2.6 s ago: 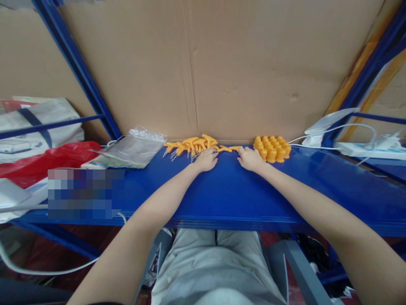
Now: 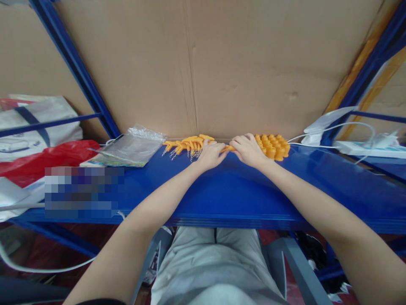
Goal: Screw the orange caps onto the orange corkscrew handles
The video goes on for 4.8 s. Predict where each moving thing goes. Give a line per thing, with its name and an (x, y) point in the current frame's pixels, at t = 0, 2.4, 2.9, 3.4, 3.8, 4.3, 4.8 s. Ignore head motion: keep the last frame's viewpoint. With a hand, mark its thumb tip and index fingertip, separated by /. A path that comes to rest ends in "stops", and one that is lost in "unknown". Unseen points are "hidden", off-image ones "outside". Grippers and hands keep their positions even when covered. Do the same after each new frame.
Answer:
left hand: (227, 150)/(224, 153) (217, 153)/(217, 146) (218, 152)/(219, 151) (219, 156)/(220, 159) (220, 158)/(224, 156) stops
right hand: (231, 148)/(228, 148) (290, 150)/(289, 151) unknown

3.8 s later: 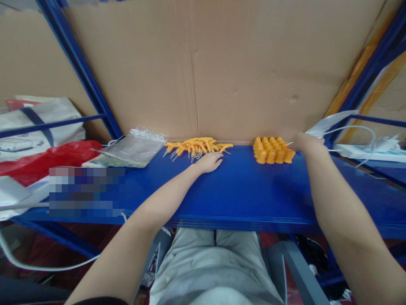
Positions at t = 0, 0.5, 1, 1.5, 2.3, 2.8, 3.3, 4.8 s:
left hand: (221, 160)/(225, 157) (220, 160)/(224, 158) (221, 160)/(223, 158) (221, 160)/(223, 157) (214, 163)/(215, 156) (155, 155)/(144, 148) (146, 158)/(134, 153) (199, 148)/(201, 147)
right hand: (292, 144)/(295, 141) (254, 138)/(255, 141) (229, 160)/(227, 153) (226, 162)/(223, 156) stops

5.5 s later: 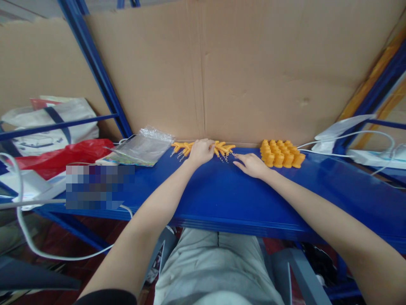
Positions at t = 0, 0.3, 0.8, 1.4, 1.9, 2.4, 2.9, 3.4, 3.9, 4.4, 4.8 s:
orange T-handle corkscrew: (211, 147) (230, 152) (234, 156) (219, 148) (219, 149) (220, 149) (220, 150) stops
orange cap: hidden hidden hidden hidden hidden (261, 160) (250, 155) (243, 155) (244, 155) (239, 153) (238, 151)
left hand: (212, 145)/(214, 146) (221, 148)/(221, 152) (228, 155)/(230, 156) (218, 151)/(220, 144) (216, 152)/(218, 144) (217, 152)/(219, 145) (216, 153)/(219, 146) (217, 154)/(219, 147) (214, 154)/(218, 148) (218, 155)/(222, 151) (218, 155)/(221, 151)
right hand: (233, 161)/(231, 156) (235, 154)/(232, 154) (238, 141)/(235, 152) (240, 144)/(238, 147) (268, 151)/(269, 150) (254, 157)/(258, 151) (247, 158)/(248, 150) (245, 158)/(243, 155) (244, 158)/(244, 153) (240, 156)/(235, 149) (240, 155)/(237, 148)

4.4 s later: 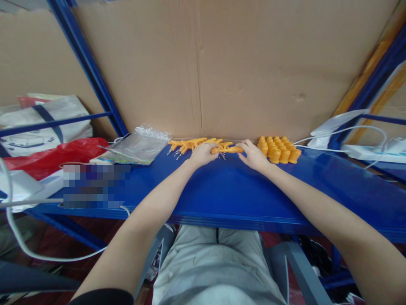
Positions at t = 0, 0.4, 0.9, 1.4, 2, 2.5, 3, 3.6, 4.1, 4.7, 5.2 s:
left hand: (215, 153)/(220, 148) (215, 153)/(219, 148) (216, 152)/(220, 148) (218, 152)/(219, 148) (221, 151)/(217, 150) (221, 152)/(218, 150) (219, 151)/(216, 150) (221, 151)/(216, 150) (221, 151)/(216, 148) (222, 152)/(219, 145) (225, 154)/(229, 140)
right hand: (238, 153)/(232, 147) (237, 152)/(235, 145) (235, 146)/(237, 148) (237, 153)/(236, 145) (237, 152)/(236, 147) (237, 146)/(242, 155) (233, 152)/(235, 148) (234, 144)/(238, 156) (236, 142)/(238, 152) (235, 142)/(237, 155) (229, 154)/(230, 155)

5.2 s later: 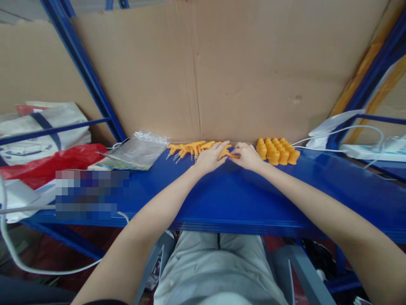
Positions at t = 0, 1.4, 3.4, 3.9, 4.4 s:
orange T-handle corkscrew: (225, 153) (256, 130) stops
orange cap: (235, 156) (253, 143) stops
left hand: (224, 157)/(227, 143) (216, 153)/(220, 145) (217, 154)/(221, 148) (218, 155)/(221, 149) (218, 155)/(221, 151)
right hand: (228, 157)/(230, 157) (252, 134)/(254, 136) (262, 139)/(264, 137) unknown

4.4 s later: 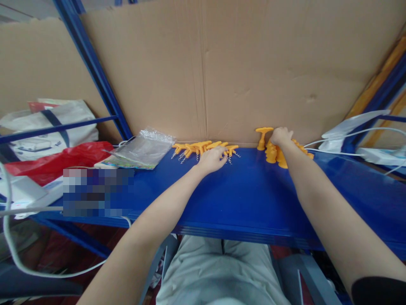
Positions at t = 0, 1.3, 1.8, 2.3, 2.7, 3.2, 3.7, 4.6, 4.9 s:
orange T-handle corkscrew: hidden hidden hidden hidden (235, 145) (224, 148) (219, 155) (223, 158) (225, 160)
left hand: (224, 155)/(228, 152) (232, 153)/(237, 150) (230, 151)/(228, 149) (226, 153)/(232, 151) (233, 142)/(237, 144) (228, 141)/(228, 145) (223, 163)/(225, 154) (222, 160)/(221, 163) (223, 162)/(223, 163)

